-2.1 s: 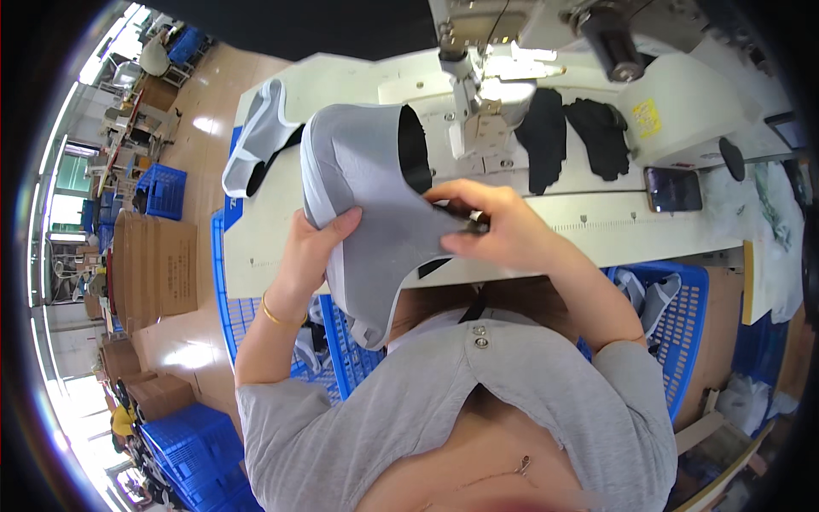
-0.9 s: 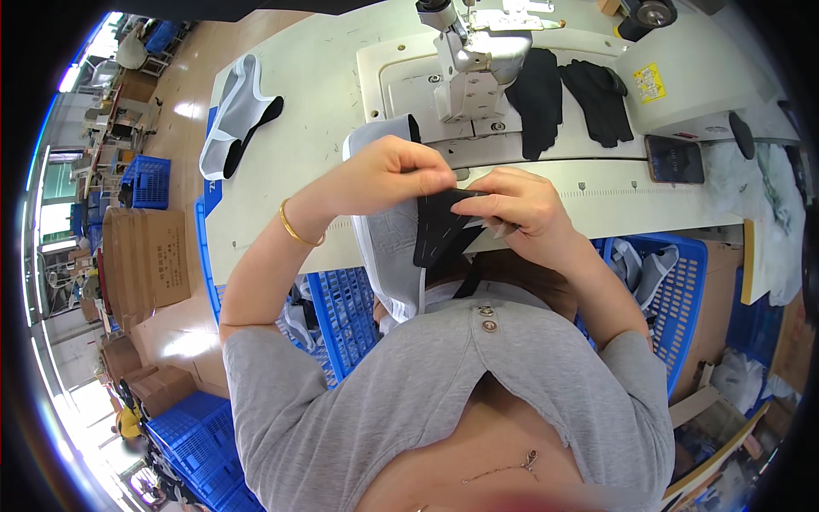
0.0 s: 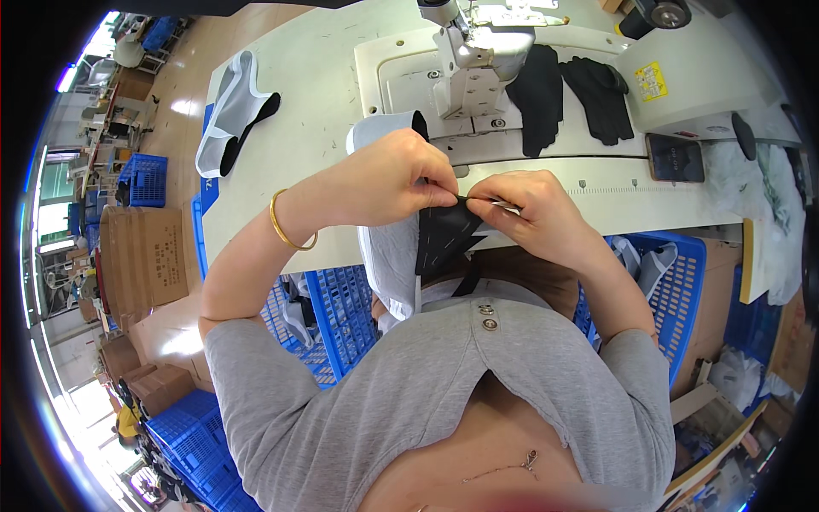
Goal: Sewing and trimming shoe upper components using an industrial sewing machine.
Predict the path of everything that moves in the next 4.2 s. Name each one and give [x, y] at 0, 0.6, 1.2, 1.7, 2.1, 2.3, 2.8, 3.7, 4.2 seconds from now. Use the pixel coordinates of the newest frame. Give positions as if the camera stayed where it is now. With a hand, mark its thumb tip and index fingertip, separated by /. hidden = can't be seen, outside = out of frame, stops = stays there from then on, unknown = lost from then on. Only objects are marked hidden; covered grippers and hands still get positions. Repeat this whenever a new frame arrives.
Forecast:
gray shoe upper with black lining: [404, 238] [410, 241] [412, 234] [395, 201] [376, 100] [384, 81] [386, 76] [364, 45] [367, 45]
metal thread snips: [504, 206] [504, 209] [509, 216] [507, 192] [528, 100] [544, 87] [539, 88] [526, 96] [512, 113]
left hand: [447, 207]/[444, 201] [445, 212]/[449, 200] [432, 210]/[432, 196] [410, 159]/[408, 151] [422, 41]/[436, 36] [410, 9]/[430, 13] outside/[409, 5] [451, 110]/[463, 70] [452, 108]/[474, 67]
right hand: [471, 211]/[478, 202] [476, 217]/[478, 208] [484, 224]/[485, 212] [465, 192]/[467, 180] [473, 87]/[462, 88] [488, 75]/[476, 79] [485, 74]/[475, 76] [474, 87]/[459, 81] [470, 102]/[460, 85]

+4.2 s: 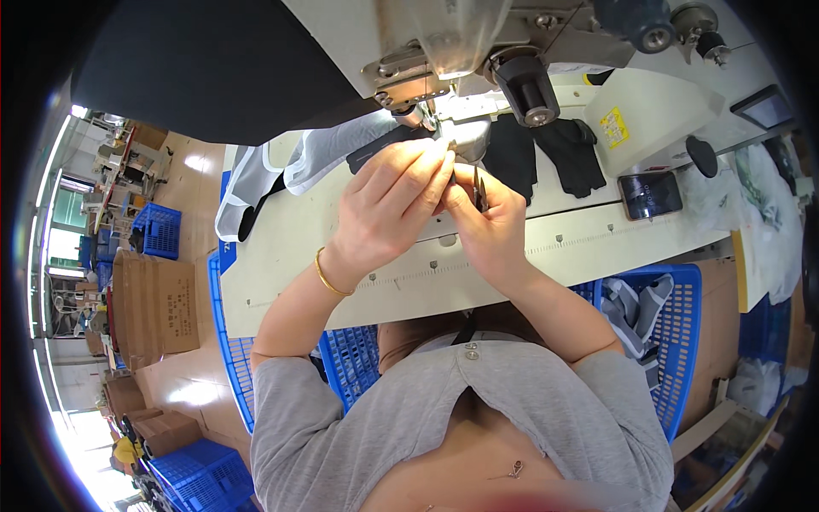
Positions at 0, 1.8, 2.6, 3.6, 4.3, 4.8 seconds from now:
gray shoe upper with black lining: [358, 143] [368, 126] [365, 126] [413, 152] [365, 269] [438, 306]
metal thread snips: [479, 191] [474, 176] [468, 177] [493, 192] [435, 262] [452, 254]
left hand: [429, 192]/[441, 159] [430, 178]/[433, 146] [412, 169]/[423, 141] [411, 166]/[406, 121] [343, 220]/[342, 240] [416, 231]/[427, 250]
right hand: [443, 186]/[435, 171] [433, 172]/[420, 164] [434, 176]/[418, 157] [458, 193]/[443, 173] [403, 257]/[408, 227] [471, 240]/[466, 232]

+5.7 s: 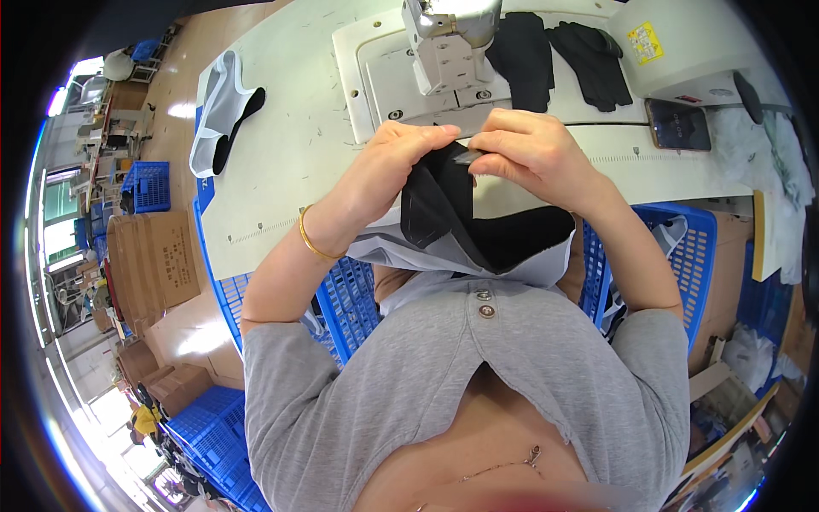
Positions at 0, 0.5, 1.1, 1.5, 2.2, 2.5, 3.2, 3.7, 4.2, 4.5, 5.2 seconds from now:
gray shoe upper with black lining: [458, 230] [453, 218] [461, 187] [445, 176] [465, 198] [471, 200] [437, 171] [440, 176] [267, 267] [249, 302] hidden
metal thread snips: [473, 154] [500, 169] [494, 124] [480, 125] [449, 118] [453, 122] [462, 151] [451, 152] [462, 163] [470, 172] [484, 187]
left hand: [448, 128]/[463, 158] [422, 107]/[437, 137] [428, 124]/[381, 89] [399, 130]/[398, 120] [429, 135]/[441, 128] [439, 140]/[450, 129] [389, 123]/[404, 114] [403, 127]/[416, 120] [239, 243]/[233, 234] [242, 312]/[241, 306] [237, 99]/[234, 94]
right hand: [472, 173]/[479, 147] [478, 188]/[485, 171] [463, 136]/[467, 142] [471, 134]/[484, 103] [449, 136]/[465, 108] [457, 138]/[472, 116] [455, 174]/[462, 147] [449, 169]/[458, 147] [481, 147]/[472, 134] [451, 159]/[447, 146] [444, 188]/[468, 187]

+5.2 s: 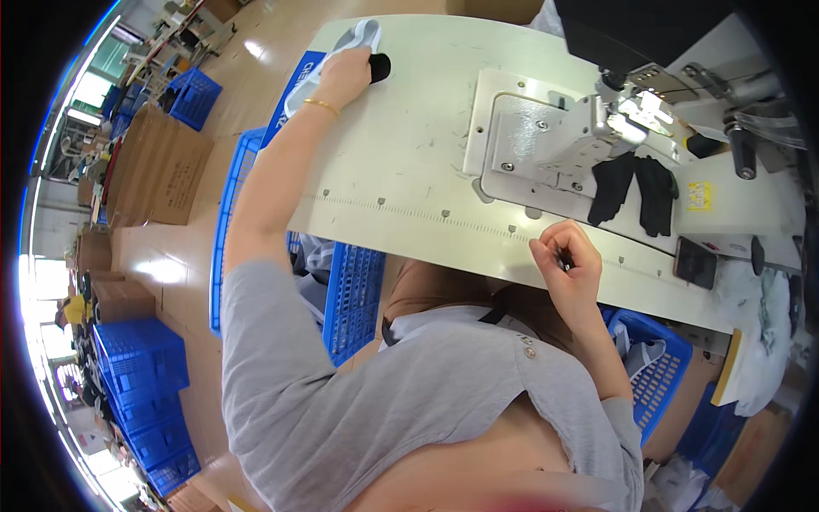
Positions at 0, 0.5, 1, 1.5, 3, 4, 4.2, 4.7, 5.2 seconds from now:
gray shoe upper with black lining: [339, 64] [495, 241] [513, 263] [521, 266] [531, 269] [524, 289] [523, 289] [523, 288] [516, 287]
metal thread snips: [563, 257] [554, 211] [560, 233] [662, 189] [679, 227] [581, 237] [581, 238] [582, 245] [583, 251]
black fabric piece: hidden hidden hidden [649, 195] [636, 219] [541, 239] [542, 239] [535, 233] [531, 232]
left hand: [367, 66]/[365, 59] [475, 174]/[485, 177] [548, 193]/[529, 177] [545, 191]/[531, 199] [543, 191]/[542, 198] [541, 204]/[546, 204] [540, 203]/[544, 202] [536, 195]/[536, 193] [536, 194]/[535, 192]
right hand: [533, 244]/[551, 252] [531, 199]/[534, 189] [539, 221]/[542, 215] [671, 203]/[673, 186] [652, 220]/[649, 214] [563, 231]/[562, 240] [562, 233]/[561, 243] [570, 237]/[571, 234] [561, 239]/[558, 242]

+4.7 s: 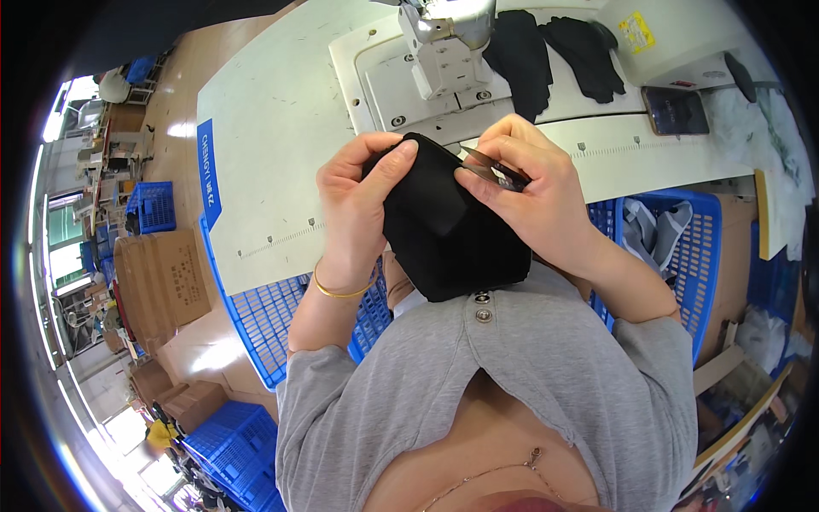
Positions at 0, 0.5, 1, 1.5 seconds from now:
gray shoe upper with black lining: [458, 246] [455, 247] [430, 227] [401, 167]
metal thread snips: [493, 169] [505, 171] [490, 158] [500, 82]
black fabric piece: [430, 187] [427, 188] [412, 164] [402, 77]
left hand: [409, 147]/[411, 144] [405, 147]/[407, 144] [390, 113]/[391, 112] [396, 30]/[400, 21]
right hand: [469, 170]/[475, 162] [467, 174]/[471, 177] [453, 156]/[449, 147] [459, 76]/[459, 89]

